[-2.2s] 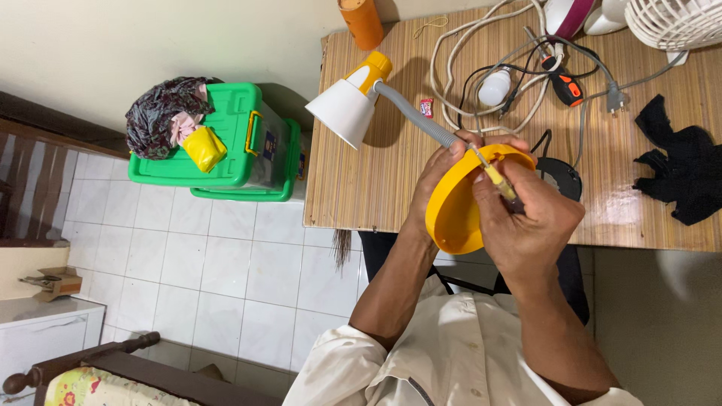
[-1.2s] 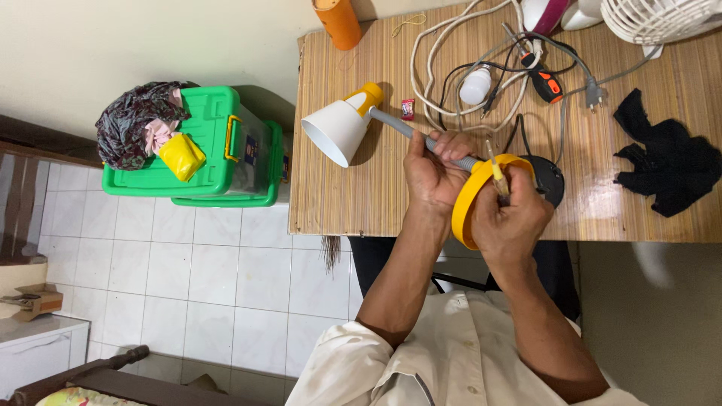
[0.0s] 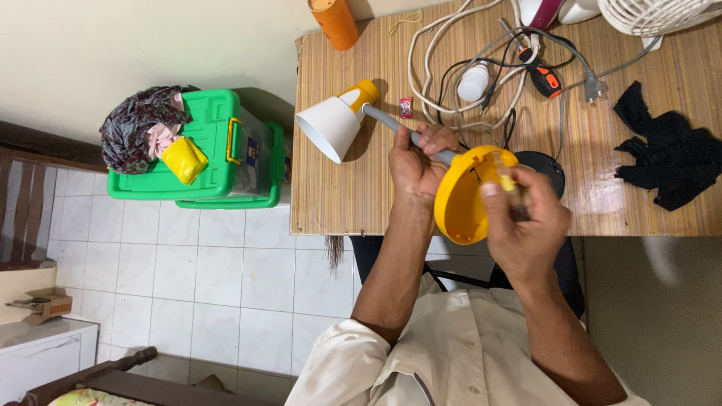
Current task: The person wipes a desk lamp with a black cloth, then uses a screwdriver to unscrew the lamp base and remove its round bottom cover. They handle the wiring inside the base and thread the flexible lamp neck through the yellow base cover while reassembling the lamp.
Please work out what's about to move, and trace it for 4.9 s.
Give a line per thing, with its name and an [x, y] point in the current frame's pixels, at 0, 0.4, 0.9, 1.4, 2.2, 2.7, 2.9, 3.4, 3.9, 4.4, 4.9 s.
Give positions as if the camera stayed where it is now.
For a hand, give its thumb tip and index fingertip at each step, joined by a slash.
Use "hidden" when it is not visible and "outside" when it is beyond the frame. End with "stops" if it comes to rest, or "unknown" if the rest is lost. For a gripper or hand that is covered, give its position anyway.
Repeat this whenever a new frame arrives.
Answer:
round yellow lamp base: [474, 195] [461, 189] [457, 189] [458, 189] [464, 187] [470, 191] [475, 192] [481, 189] [477, 186] stops
small yellow-handled screwdriver: [507, 180] [542, 170] [551, 158] hidden hidden hidden hidden hidden [527, 172] stops
left hand: [400, 123]/[418, 133] [391, 114]/[403, 126] [390, 113]/[404, 121] [394, 112]/[412, 122] [438, 135]/[505, 128] [451, 187]/[501, 133] [455, 190]/[505, 127] [459, 208]/[512, 140] [454, 199]/[499, 139] [434, 129]/[412, 118] [434, 108]/[423, 130]
right hand: [492, 185]/[502, 178] [522, 174]/[516, 174] [542, 162]/[552, 158] [451, 167]/[467, 160] [460, 157]/[473, 158] [467, 159]/[483, 159] [476, 165]/[488, 161] [477, 169]/[486, 165] [476, 164]/[485, 162] [469, 159]/[480, 160] [467, 162]/[483, 161]

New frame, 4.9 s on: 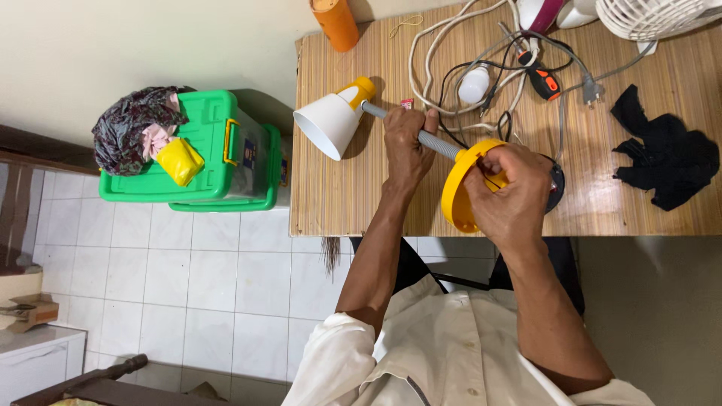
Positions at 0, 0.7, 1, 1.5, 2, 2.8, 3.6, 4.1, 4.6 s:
desk lamp with white shade and gray flexible neck: [395, 121] [394, 120] [393, 120] [394, 123] [383, 123] [379, 118] [382, 120] stops
round yellow lamp base: [475, 186] [475, 187] [475, 187] [478, 187] [459, 189] [459, 180] [462, 184] [469, 180] [463, 174]
left hand: [435, 110]/[423, 132] [434, 111]/[421, 134] [434, 112]/[421, 133] [428, 127]/[415, 118] [440, 212]/[419, 130] [419, 196]/[417, 124] [425, 196]/[429, 128] [420, 190]/[428, 122] [410, 176]/[423, 117]
right hand: [469, 163]/[485, 162] [466, 167]/[483, 163] [465, 168]/[481, 161] [471, 164]/[484, 160] [448, 170]/[460, 164] [446, 162]/[473, 134] [453, 165]/[483, 130] [476, 172]/[496, 148] [501, 176]/[510, 168]

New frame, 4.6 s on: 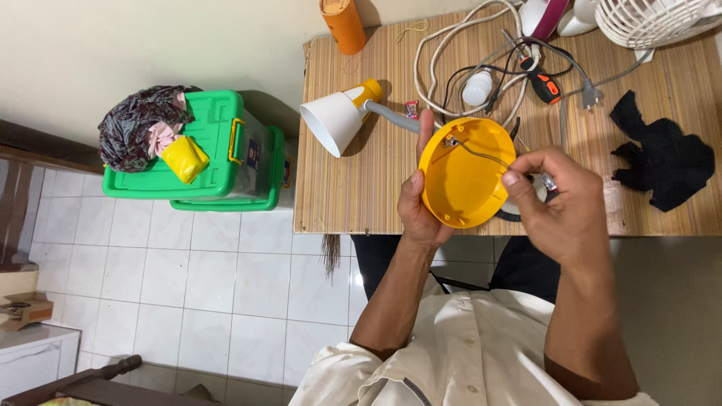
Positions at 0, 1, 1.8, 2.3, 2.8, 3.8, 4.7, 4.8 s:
round yellow lamp base: [467, 173] [476, 185] [482, 190] stops
left hand: [416, 172]/[428, 117] [433, 171]/[452, 123] [453, 181]/[465, 129] [458, 181]/[469, 129] [459, 182]/[470, 132] stops
right hand: [505, 175]/[513, 167] [487, 163]/[498, 155] [481, 164]/[493, 159] [484, 164]/[496, 158] [486, 164]/[495, 160] stops

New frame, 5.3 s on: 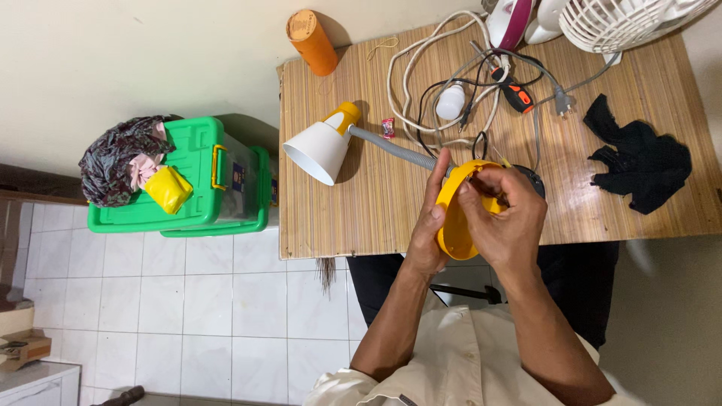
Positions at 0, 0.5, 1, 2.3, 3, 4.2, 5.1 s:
left hand: [438, 209]/[446, 153] [439, 206]/[446, 152] [440, 204]/[447, 150] [436, 207]/[444, 152] [435, 207]/[443, 150] [433, 209]/[440, 152] [416, 205]/[429, 150]

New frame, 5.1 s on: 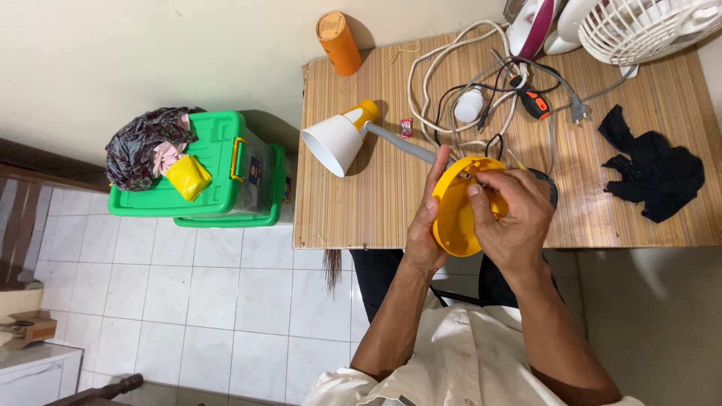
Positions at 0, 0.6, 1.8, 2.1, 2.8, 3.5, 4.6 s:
round yellow lamp base: [469, 206] [472, 211] [461, 216] [476, 213] [499, 213] [473, 195] [468, 195]
left hand: [432, 199]/[446, 149] [429, 194]/[423, 158] [441, 181]/[430, 143] [454, 185]/[442, 152] [480, 192]/[470, 162] [444, 165]/[436, 139] [446, 167]/[439, 146]
right hand: [474, 184]/[481, 174] [476, 184]/[482, 175] [457, 194]/[464, 186] [474, 197]/[482, 187] [499, 200]/[506, 193] [485, 186]/[493, 175] [427, 237]/[467, 136]

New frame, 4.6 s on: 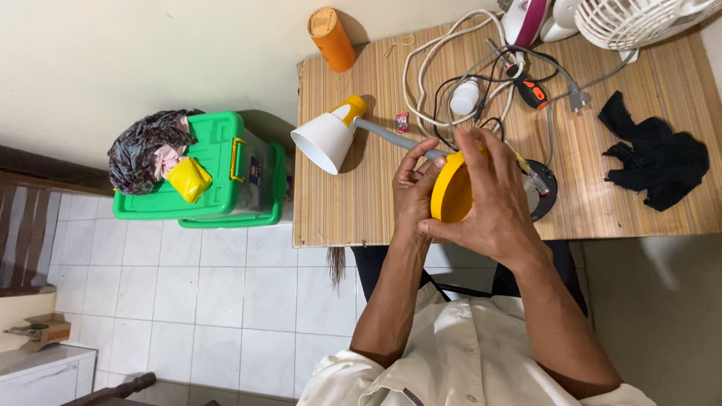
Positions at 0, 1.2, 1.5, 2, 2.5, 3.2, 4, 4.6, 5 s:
round yellow lamp base: [464, 188] [471, 189] [483, 193] [493, 200] [498, 199] [488, 207] [480, 213] [480, 216] [473, 215]
left hand: [442, 160]/[436, 140] [453, 161]/[439, 141] [456, 162]/[440, 140] [471, 177]/[455, 145] [470, 172]/[464, 149] [471, 178]/[465, 154] [456, 171]/[449, 160] [451, 173]/[442, 165] [451, 173]/[431, 164]
right hand: [425, 232]/[461, 129] [438, 219]/[479, 140] [450, 223]/[491, 146] [474, 234]/[502, 150] [480, 229]/[505, 148] [481, 180]/[490, 174] [483, 183]/[492, 179] [480, 188]/[487, 185] [469, 187]/[482, 179]

